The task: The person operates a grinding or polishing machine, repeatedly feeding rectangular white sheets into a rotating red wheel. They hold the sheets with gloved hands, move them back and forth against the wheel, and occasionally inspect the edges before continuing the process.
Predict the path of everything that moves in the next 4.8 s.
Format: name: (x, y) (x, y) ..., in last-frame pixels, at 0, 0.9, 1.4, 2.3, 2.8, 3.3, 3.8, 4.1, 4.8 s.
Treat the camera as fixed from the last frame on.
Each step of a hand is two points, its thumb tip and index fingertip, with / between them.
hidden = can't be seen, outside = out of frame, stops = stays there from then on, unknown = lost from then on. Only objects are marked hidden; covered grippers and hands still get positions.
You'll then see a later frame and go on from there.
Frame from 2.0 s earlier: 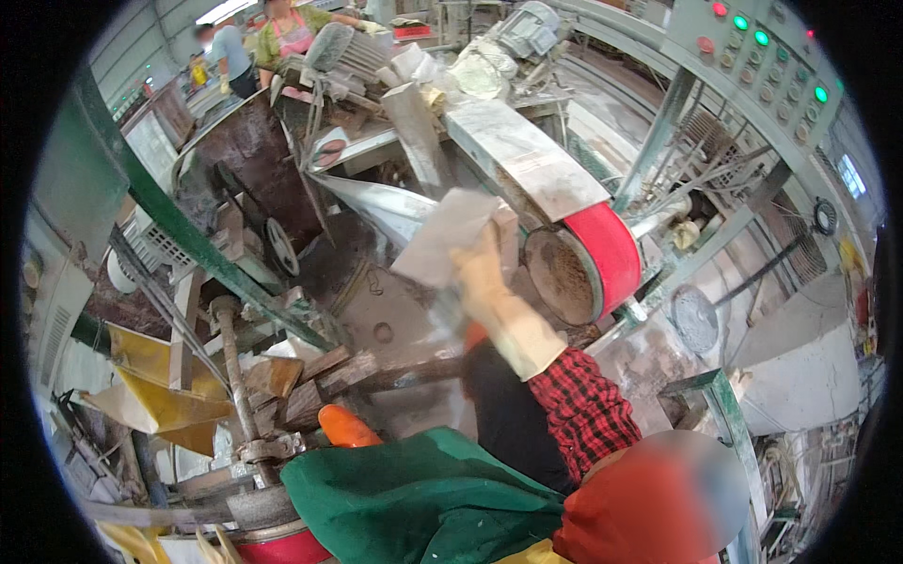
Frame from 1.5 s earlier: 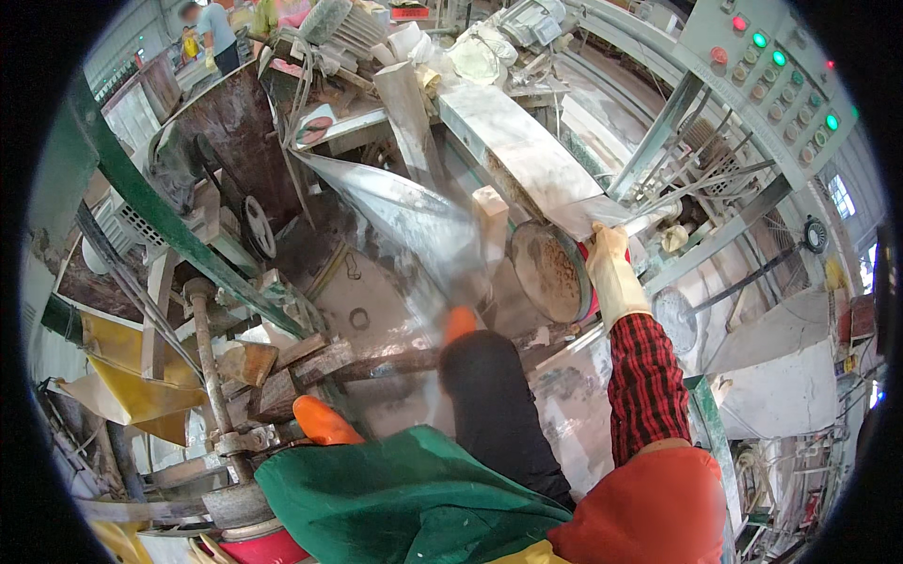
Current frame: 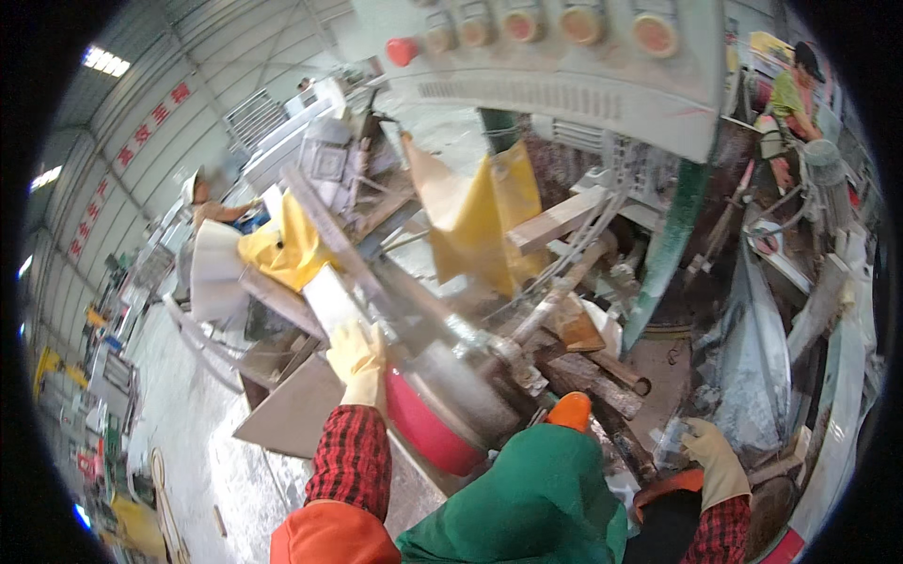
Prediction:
rectangular white stone tile: (353, 336) (358, 345) (361, 352) (368, 358) (367, 362) (373, 357) (691, 359) (736, 403) (714, 405)
left hand: (378, 329)/(357, 326) (391, 336)/(369, 326) (396, 341)/(371, 328) (400, 348)/(374, 334) (405, 355)/(380, 339) (393, 369)/(365, 338) (661, 399)/(674, 324) (718, 408)/(731, 351) (710, 366)/(696, 371)
right hand: (681, 436)/(685, 424) (688, 436)/(689, 421) (688, 434)/(691, 418) (690, 432)/(692, 415) (691, 430)/(691, 414) (691, 426)/(691, 409) (713, 386)/(696, 365) (722, 403)/(736, 380) (758, 382)/(768, 369)

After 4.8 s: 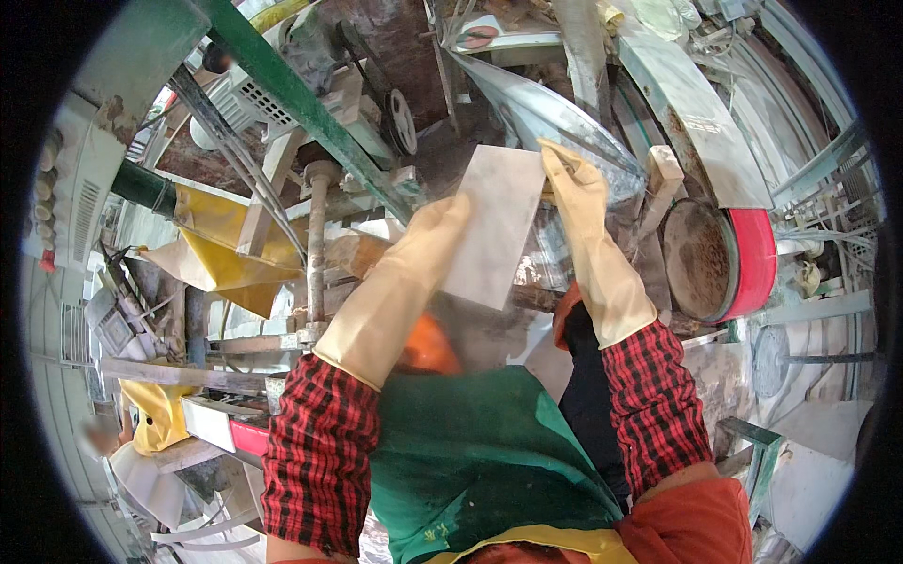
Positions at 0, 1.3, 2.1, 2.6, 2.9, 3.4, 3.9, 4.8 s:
rectangular white stone tile: (492, 226) (454, 225) (752, 210) (761, 232) (742, 207) stops
rectangular white stone tile: (207, 424) (207, 424) (207, 424) (207, 424) (207, 424) (217, 431) (220, 426) (402, 201)
left hand: (463, 193)/(468, 204) (408, 166)/(418, 174) (455, 228)/(449, 219) (456, 224)/(450, 217) (348, 213)/(348, 205) (246, 424)/(226, 410) (242, 414)/(228, 399) (392, 250)/(372, 194)
right hand: (540, 159)/(549, 137) (490, 239)/(468, 213) (745, 216)/(758, 208) (730, 223)/(732, 236) (678, 176)/(683, 162) (516, 259)/(508, 242) (508, 261)/(498, 246) (473, 216)/(462, 203)

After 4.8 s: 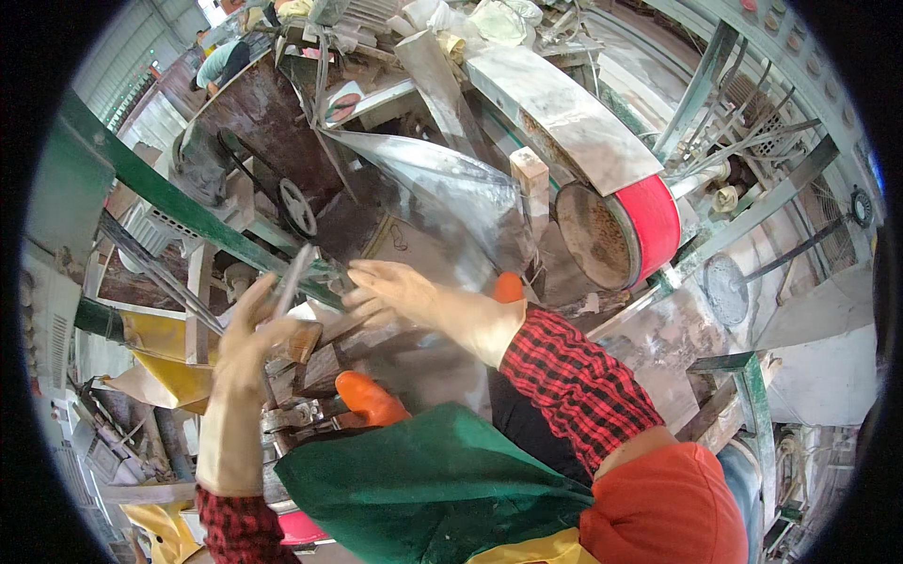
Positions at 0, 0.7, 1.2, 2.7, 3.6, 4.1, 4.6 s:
rectangular white stone tile: (293, 283) (320, 276) (350, 292) (333, 305) (381, 210) (443, 189) (644, 181)
left hand: (292, 328)/(270, 284) (320, 263)/(337, 265) (338, 272)/(354, 277) (284, 267)/(306, 264) (244, 352)/(243, 334) (248, 513)/(228, 514) (247, 513)/(228, 510)
right hand: (355, 277)/(350, 268) (357, 276)/(358, 215) (391, 209)/(379, 206) (373, 304)/(348, 287) (420, 229)/(415, 188) (464, 200)/(463, 175) (643, 186)/(648, 180)

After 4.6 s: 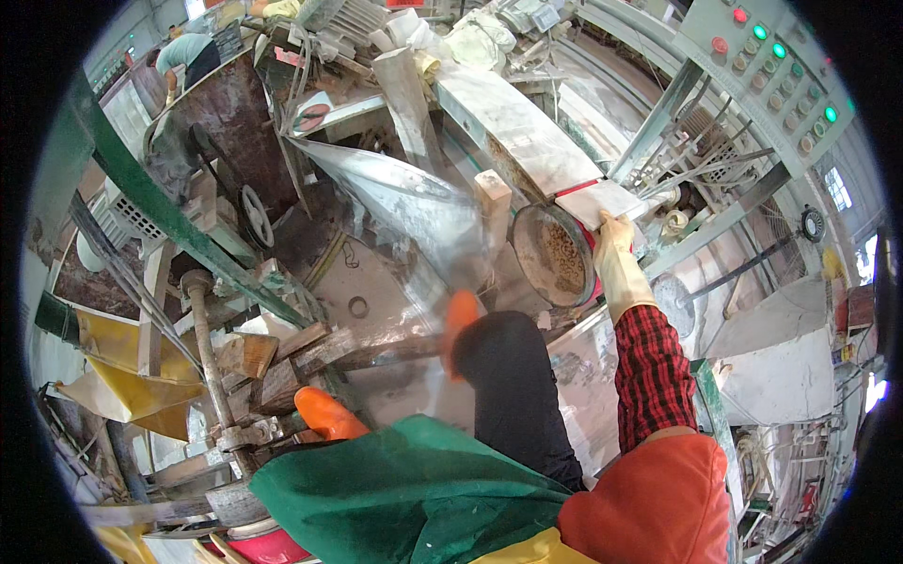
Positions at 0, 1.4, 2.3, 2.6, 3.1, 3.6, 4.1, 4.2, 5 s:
rectangular white stone tile: hidden (187, 553) outside (150, 502) (330, 278) (333, 285) (327, 298) (305, 293) (317, 286)
left hand: (213, 536)/(193, 534) (211, 542)/(187, 531) (190, 551)/(191, 555) (172, 498)/(164, 464) (378, 315)/(339, 264) (327, 272)/(339, 288) (313, 289)/(329, 288) (294, 286)/(308, 285) (279, 275)/(283, 271)
right hand: (599, 211)/(603, 205) (371, 293)/(366, 282) (385, 303)/(369, 290) (356, 310)/(341, 297) (370, 259)/(361, 246) (364, 242)/(361, 220) (361, 243)/(359, 228) (337, 288)/(338, 257) (354, 295)/(327, 280)

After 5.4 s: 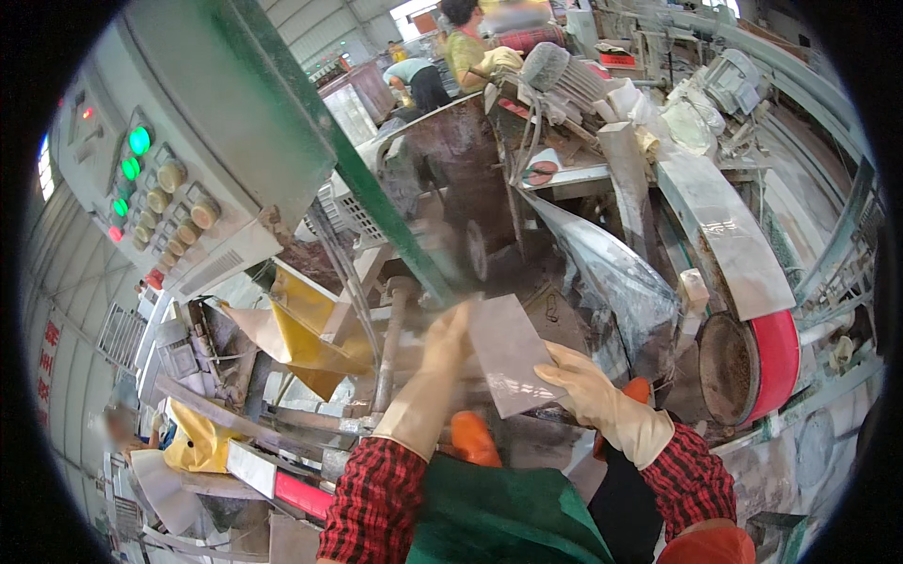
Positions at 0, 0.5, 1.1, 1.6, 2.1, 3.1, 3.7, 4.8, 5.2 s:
rectangular white stone tile: (511, 354) (603, 283) (769, 321) (775, 327) (755, 310) (762, 312) hidden hidden hidden
rectangular white stone tile: (251, 470) (251, 470) (251, 470) (251, 470) (251, 470) (270, 482) (277, 483) (542, 339) (529, 332)
left hand: (464, 310)/(473, 310) (526, 373)/(517, 339) (506, 355)/(502, 334) (507, 361)/(505, 342) (326, 397)/(315, 383) (296, 468)/(267, 467) (300, 469)/(273, 462) (554, 378)/(550, 316) (510, 325)/(510, 323)
right hand: (540, 368)/(524, 347) (611, 307)/(613, 283) (757, 330)/(776, 322) (752, 344)/(755, 345) (739, 323)/(760, 309) (555, 366)/(559, 344) (566, 380)/(563, 363) (545, 341)/(541, 322) (542, 341)/(549, 304)

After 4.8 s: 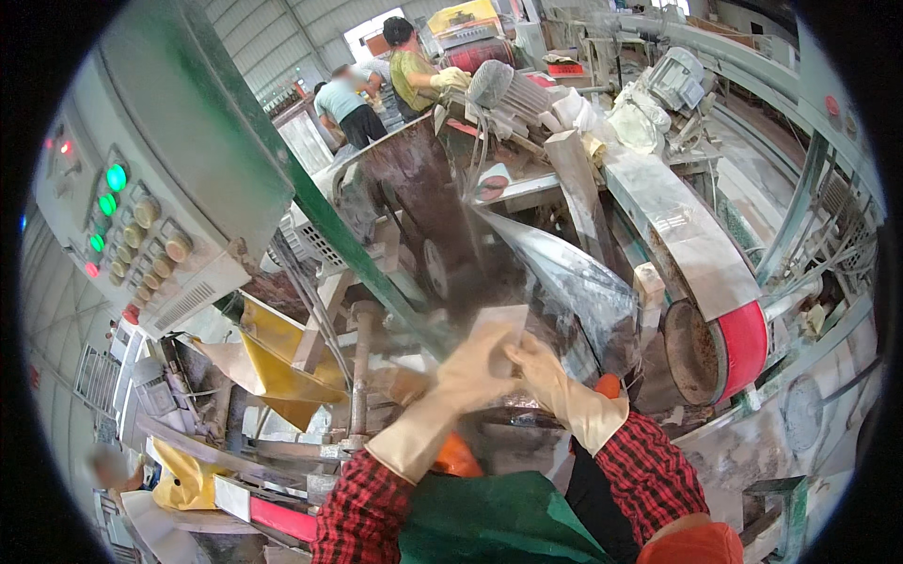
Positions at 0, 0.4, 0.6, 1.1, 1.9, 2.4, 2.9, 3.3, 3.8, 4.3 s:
rectangular white stone tile: (498, 345) (483, 340) (476, 346) (491, 361) (478, 350) (477, 357) (543, 303) (706, 288) (736, 305) (729, 304)
left hand: (516, 382)/(505, 323) (468, 337)/(469, 336) (464, 342)/(465, 342) (476, 344)/(485, 348) (456, 334)/(462, 333) (444, 325)/(444, 321) (346, 379)/(334, 364) (286, 496)/(265, 490) (283, 509)/(278, 492) (299, 496)/(277, 484)
right hand: (503, 348)/(498, 331) (500, 348)/(503, 313) (498, 346)/(504, 312) (532, 311)/(529, 301) (510, 359)/(492, 337) (505, 366)/(488, 344) (562, 313)/(562, 292) (705, 304)/(719, 286) (731, 316)/(744, 303) (739, 302)/(741, 294)

